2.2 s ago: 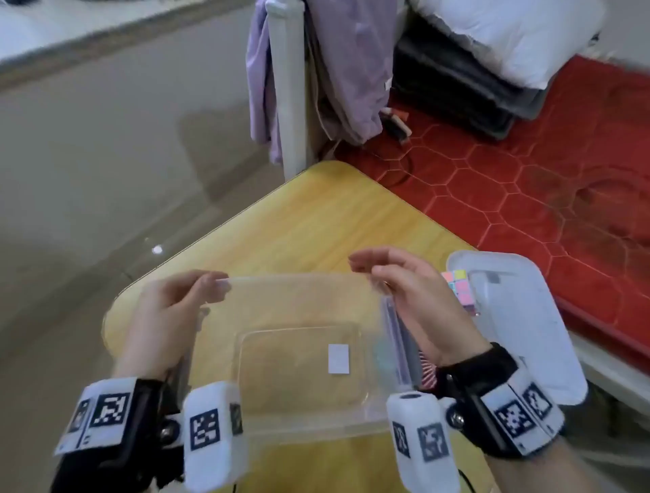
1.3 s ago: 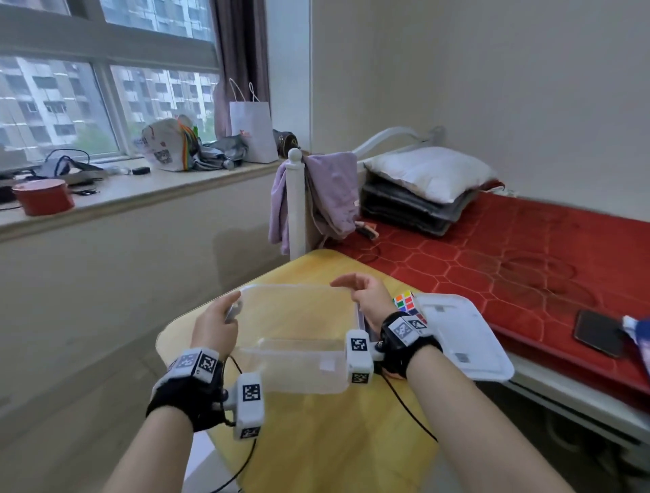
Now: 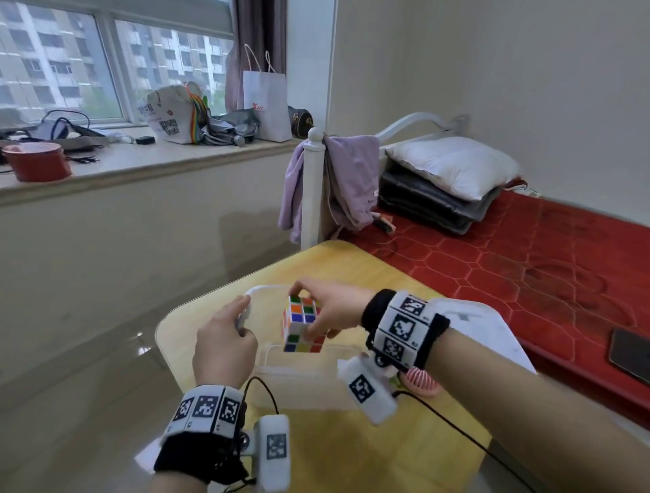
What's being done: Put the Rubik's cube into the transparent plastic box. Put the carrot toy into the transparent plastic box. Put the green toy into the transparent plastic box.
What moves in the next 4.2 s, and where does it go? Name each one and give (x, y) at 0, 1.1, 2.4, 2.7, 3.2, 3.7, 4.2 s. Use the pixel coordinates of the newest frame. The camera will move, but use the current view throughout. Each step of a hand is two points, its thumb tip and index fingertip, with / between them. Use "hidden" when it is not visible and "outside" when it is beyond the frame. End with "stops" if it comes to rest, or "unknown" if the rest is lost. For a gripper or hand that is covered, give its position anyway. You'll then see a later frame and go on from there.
transparent plastic box: (305, 356) (318, 347) (316, 346) (314, 333) (308, 334) (302, 330) (303, 331)
Rubik's cube: (303, 324) (279, 337) stops
orange carrot toy: hidden (414, 328) (305, 339) (296, 370) (288, 369) stops
left hand: (240, 333)/(251, 295) (240, 332)/(251, 293) (248, 334)/(252, 291) (248, 334)/(252, 291) (238, 328)/(241, 289) (232, 326)/(233, 287) (233, 324)/(233, 286)
right hand: (306, 338)/(291, 298) (401, 263)/(390, 257) (298, 338)/(295, 343) (286, 361)/(269, 359) (401, 322)/(395, 316) (363, 338)/(369, 345) (377, 323)/(375, 333)

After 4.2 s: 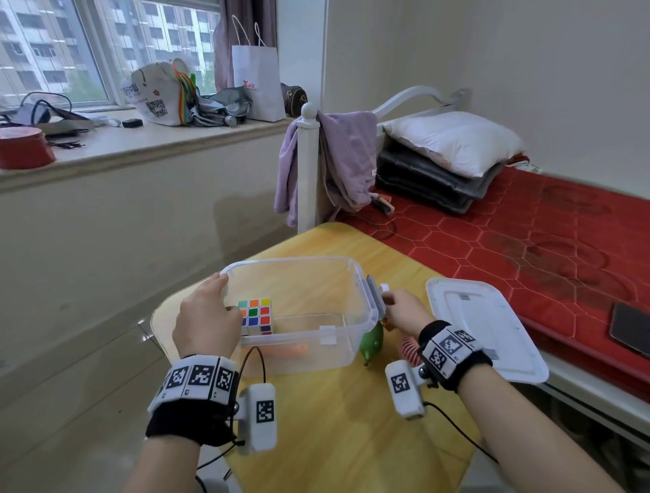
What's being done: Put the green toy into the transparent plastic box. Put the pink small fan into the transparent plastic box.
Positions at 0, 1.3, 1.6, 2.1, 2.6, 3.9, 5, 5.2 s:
green toy: (372, 343) (372, 343) (372, 343) (372, 343) (371, 341) (280, 346) stops
small pink fan: (410, 349) (410, 349) (410, 349) (410, 349) (410, 349) (410, 349) (407, 282) (380, 249)
small tape roll: (385, 292) (387, 288) (344, 245) (257, 354) stops
right hand: (376, 305)/(374, 316) (387, 293)/(375, 284) (348, 236)/(332, 225) (338, 270)/(314, 259) (362, 345)/(364, 333) (291, 300)/(273, 296) (393, 305)/(400, 264) (370, 270)/(374, 222)

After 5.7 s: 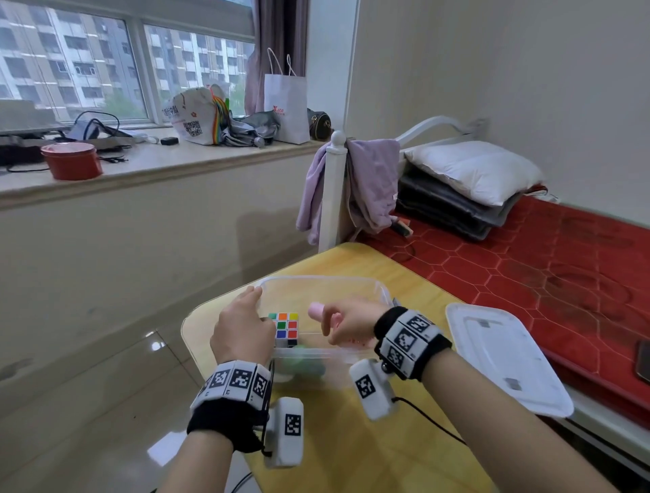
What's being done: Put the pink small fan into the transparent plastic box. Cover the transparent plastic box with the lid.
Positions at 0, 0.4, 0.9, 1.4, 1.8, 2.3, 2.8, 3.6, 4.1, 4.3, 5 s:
transparent plastic box: (323, 330) (323, 330) (325, 331) (328, 330) (331, 328) (335, 326) (344, 325) (347, 345) (348, 351) (347, 354) (349, 344)
small pink fan: (330, 318) (325, 336) (354, 339) stops
white box lid: (507, 358) (507, 358) (507, 358) (495, 352) (485, 346) (461, 313) (363, 244) (358, 297) (358, 302) (357, 305) (359, 298)
left hand: (262, 322)/(260, 285) (263, 319)/(260, 283) (263, 320)/(263, 282) (265, 319)/(264, 282) (268, 315)/(267, 280) (273, 311)/(272, 276) (289, 291)/(287, 275) (288, 307)/(294, 279) (282, 298)/(284, 284) (283, 297)/(273, 285) (297, 287)/(294, 287)
right hand: (331, 339)/(322, 336) (329, 357)/(329, 348) (360, 287)/(348, 283) (520, 362)/(535, 357) (515, 359)/(531, 357) (489, 315)/(501, 305) (392, 274)/(373, 250) (357, 339)/(346, 316) (406, 299)/(399, 276) (410, 298)/(430, 274) (411, 292)/(409, 292)

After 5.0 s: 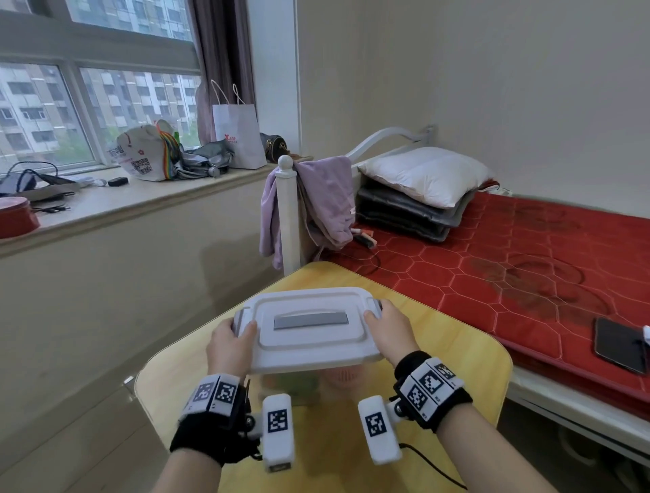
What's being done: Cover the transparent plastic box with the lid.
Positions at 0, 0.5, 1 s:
left hand: (252, 321)/(250, 321) (247, 321)/(243, 334) (248, 320)/(246, 333)

